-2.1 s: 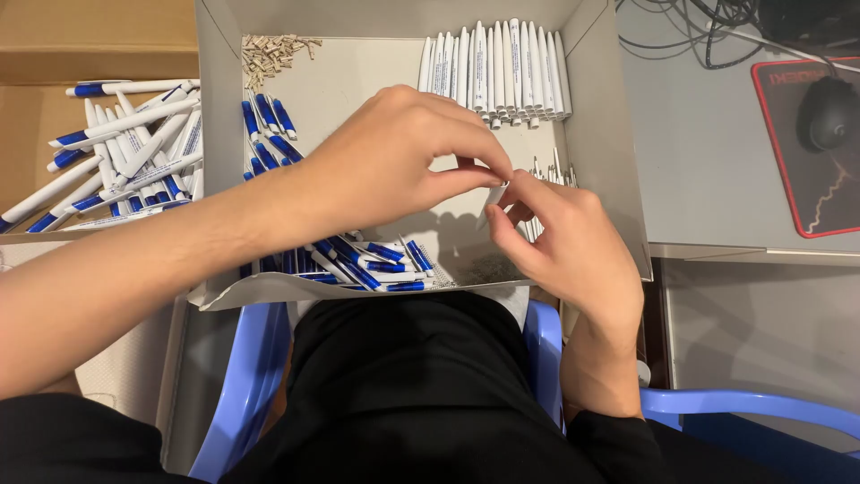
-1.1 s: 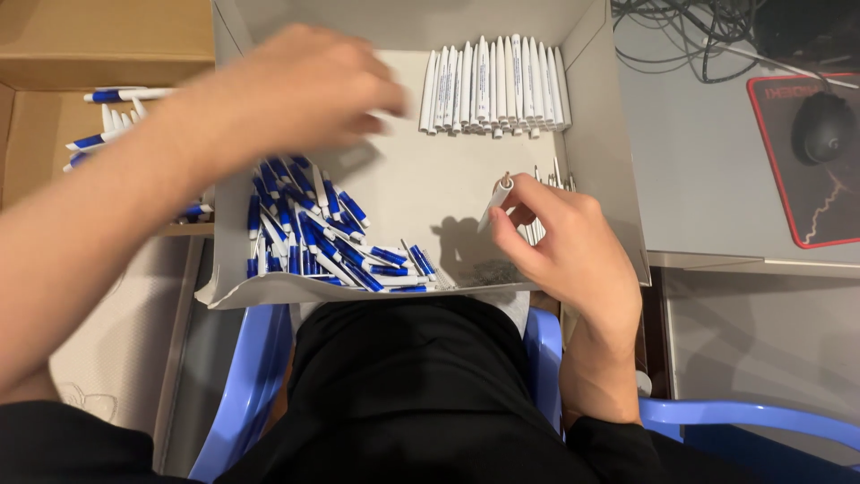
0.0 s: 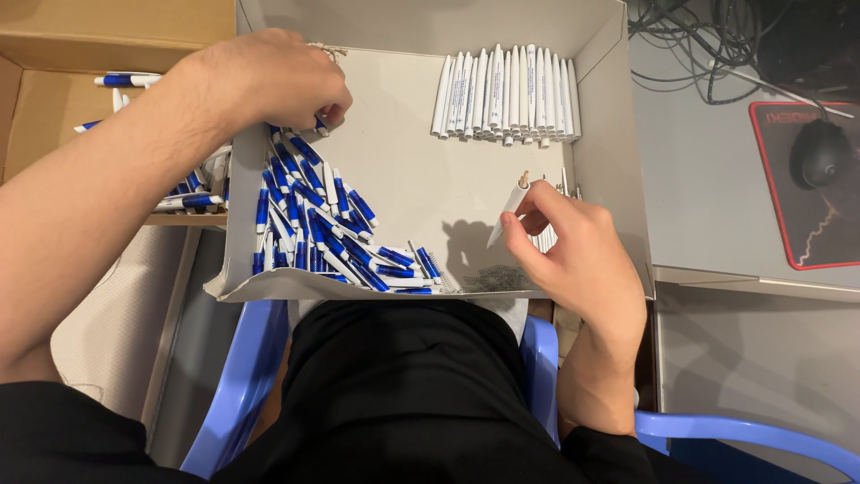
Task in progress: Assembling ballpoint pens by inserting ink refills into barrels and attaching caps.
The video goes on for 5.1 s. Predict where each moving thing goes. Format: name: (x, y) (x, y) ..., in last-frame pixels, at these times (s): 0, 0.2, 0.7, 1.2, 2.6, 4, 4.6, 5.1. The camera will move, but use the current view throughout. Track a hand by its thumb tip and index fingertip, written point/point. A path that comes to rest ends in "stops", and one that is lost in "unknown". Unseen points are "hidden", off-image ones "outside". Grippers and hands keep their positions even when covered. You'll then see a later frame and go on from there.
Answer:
blue pen cap with white clip: (320, 125) (328, 121) (412, 110) (414, 110) (427, 196) (444, 203) stops
small beige click plunger: (524, 177) (524, 177) (522, 177) (521, 176) (471, 193) hidden hidden hidden
left hand: (298, 102)/(320, 126) (309, 98)/(332, 118) (378, 97)/(388, 99) (386, 93)/(406, 102) (422, 211)/(430, 189) (438, 210)/(444, 196) stops
right hand: (509, 218)/(530, 232) (510, 217)/(530, 232) (519, 216)/(536, 227) (517, 215)/(531, 229) (506, 217)/(491, 203) (505, 210)/(495, 202) (507, 210)/(498, 201) (508, 211)/(505, 204)

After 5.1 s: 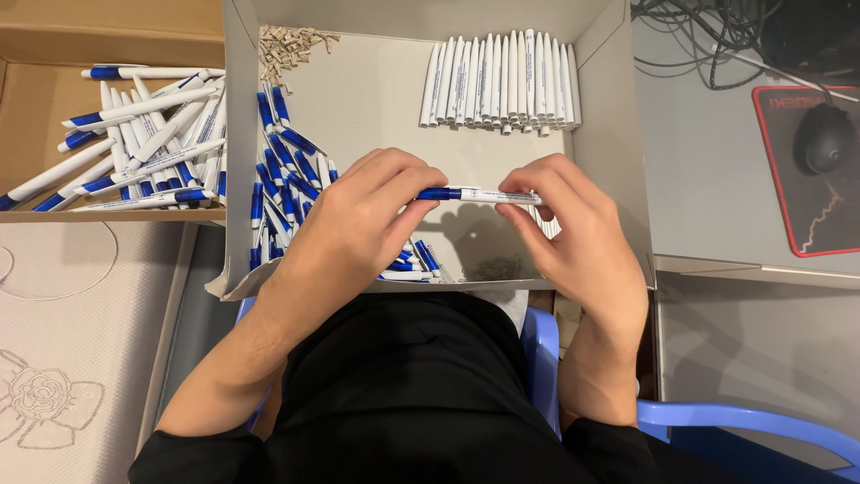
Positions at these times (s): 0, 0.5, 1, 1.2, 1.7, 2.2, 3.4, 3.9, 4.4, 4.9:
right hand: (508, 201)/(505, 194) (498, 206)/(495, 180) (507, 195)/(494, 190) (501, 203)/(502, 186) (504, 197)/(492, 191) (503, 195)/(492, 191) (505, 196)/(497, 193) (503, 196)/(504, 190) (495, 204)/(507, 187) (513, 191)/(508, 204)

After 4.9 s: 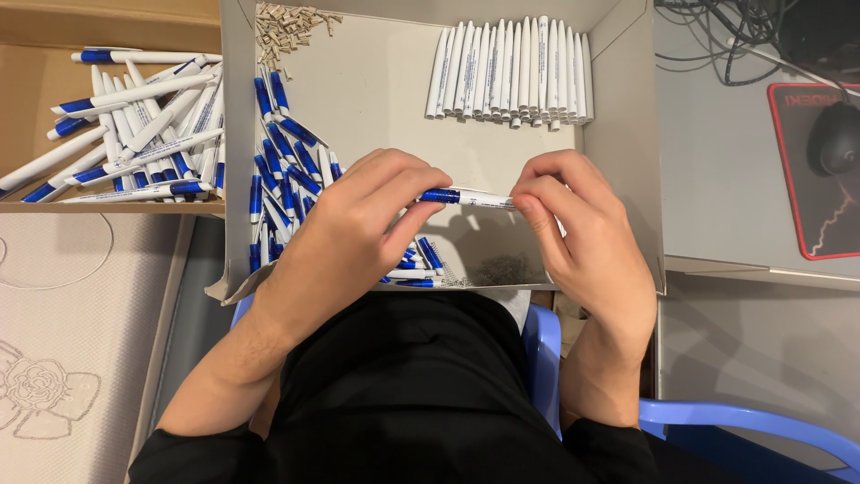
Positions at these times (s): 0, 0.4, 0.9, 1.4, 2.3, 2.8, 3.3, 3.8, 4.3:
white pen barrel: (501, 202) (502, 197) (502, 195) (504, 191) (529, 176) (591, 21) outside (178, 88) (204, 65)
blue pen cap with white clip: (438, 196) (435, 193) (435, 192) (434, 188) (468, 148) (515, 82) (313, 44) hidden hidden
left hand: (440, 207)/(445, 186) (437, 203)/(442, 182) (437, 204)/(443, 180) (437, 196)/(444, 178) (420, 150)/(427, 162) (476, 182)/(476, 130) (301, 90)/(296, 43) (152, 171)/(125, 154) (190, 162)/(166, 145)
right hand: (524, 192)/(518, 204) (516, 196)/(515, 192) (510, 196)/(517, 190) (512, 198)/(519, 183) (556, 193)/(539, 202) outside/(581, 3) (532, 79)/(500, 66) (575, 182)/(571, 189) (534, 208)/(559, 218)

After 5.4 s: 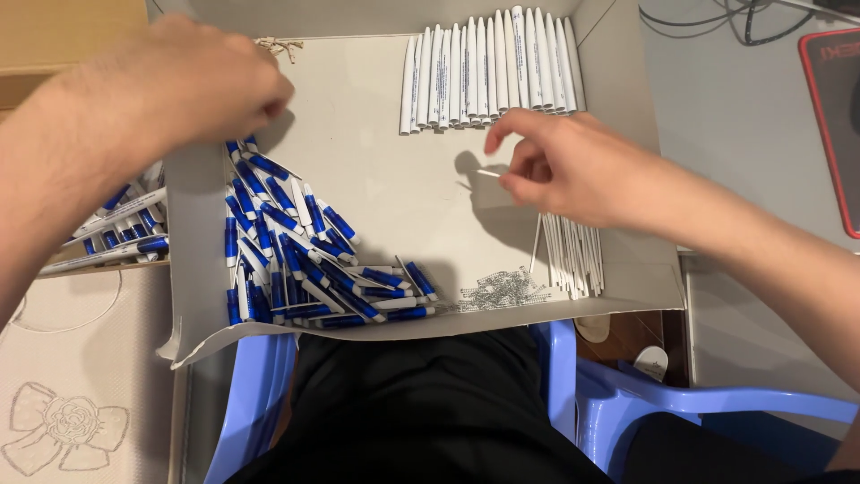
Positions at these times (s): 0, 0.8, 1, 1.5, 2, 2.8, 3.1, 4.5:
thin white ink refill: (504, 176) (511, 178) (513, 177) (500, 159) (474, 146) (457, 172) (456, 170) (479, 175)
small metal spring: hidden hidden hidden hidden (398, 144) (431, 165) stops
left hand: (262, 108)/(250, 117) (412, 246)/(419, 264) (405, 242)/(414, 263) (416, 221)/(429, 240) (382, 148)/(395, 144) (418, 168)/(421, 158) (421, 167)/(425, 159) (425, 170)/(430, 170)
right hand: (501, 186)/(488, 161) (504, 189)/(497, 184) (503, 185)/(495, 178) (519, 166)/(500, 169) (477, 149)/(473, 163) (464, 180)/(461, 176) stops

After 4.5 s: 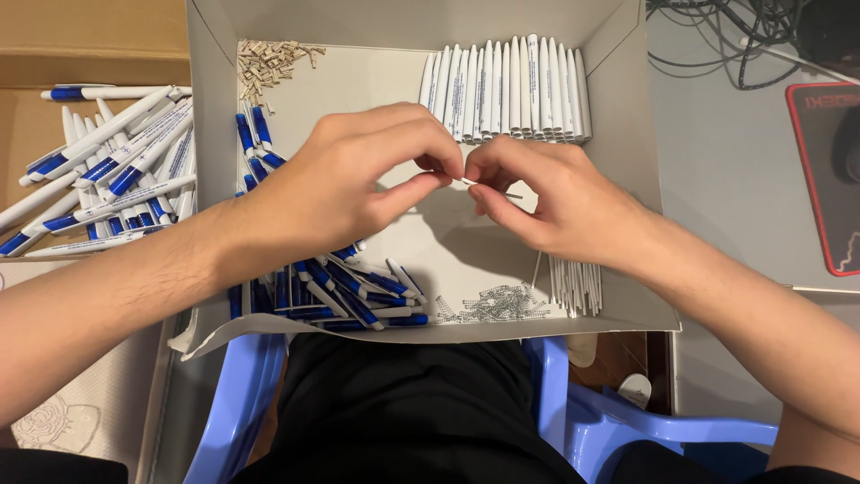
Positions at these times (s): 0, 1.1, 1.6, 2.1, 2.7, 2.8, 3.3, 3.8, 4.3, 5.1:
thin white ink refill: (494, 190) (514, 168) (520, 169) (523, 164) (528, 144) (530, 143) (487, 173) (470, 184) (460, 183) hidden
small metal spring: (457, 177) (480, 165) (495, 175) (512, 164) (516, 141) (518, 141) (460, 173) (448, 186) hidden hidden
white pen barrel: hidden hidden hidden hidden (429, 122) (426, 130) (418, 185) (419, 191) (425, 193) (438, 181)
left hand: (446, 180)/(452, 180) (309, 169)/(299, 154) (249, 77)/(260, 90) (373, 119)/(397, 122) (398, 115)/(396, 125) (408, 140)/(401, 126) (425, 196)/(421, 177) (425, 203)/(424, 184) (429, 205)/(420, 191) (439, 198)/(437, 180)
right hand: (477, 191)/(475, 186) (500, 172)/(499, 168) (526, 181)/(517, 178) (545, 174)/(531, 162) (550, 159)/(535, 145) (549, 156)/(537, 146) (484, 173)/(466, 167) (473, 185)/(461, 181) (489, 190)/(456, 180) (472, 184)/(464, 158)

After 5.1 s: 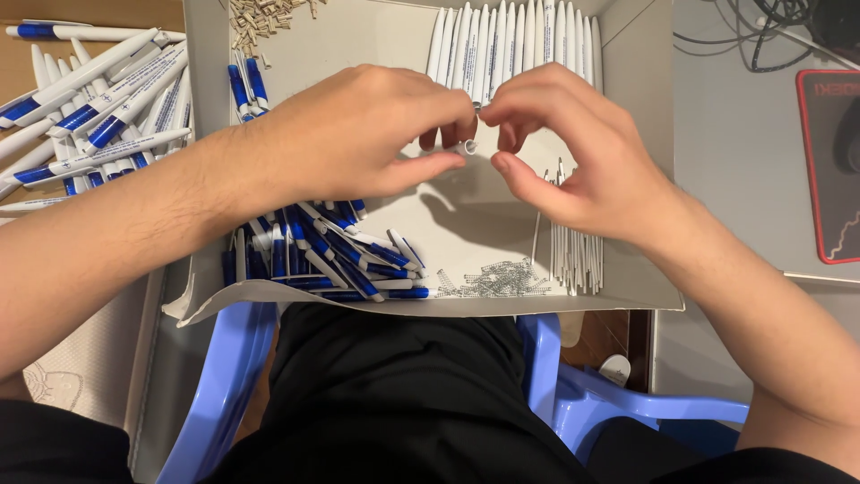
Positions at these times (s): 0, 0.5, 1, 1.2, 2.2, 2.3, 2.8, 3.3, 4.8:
white pen barrel: (457, 148) (473, 159) (488, 169) (486, 172) (489, 169) (489, 170) (487, 174) (484, 180) (486, 147)
small beige click plunger: hidden hidden hidden hidden hidden hidden (506, 154) hidden (490, 124)
left hand: (457, 166)/(456, 146) (477, 177)/(470, 149) unknown
right hand: (496, 151)/(490, 122) (473, 188)/(487, 183) (486, 192)/(479, 177) (487, 194)/(477, 178) (489, 192)/(487, 186) (489, 193)/(487, 185) (490, 195)/(493, 183) (491, 195)/(486, 181) (486, 173)/(512, 177)

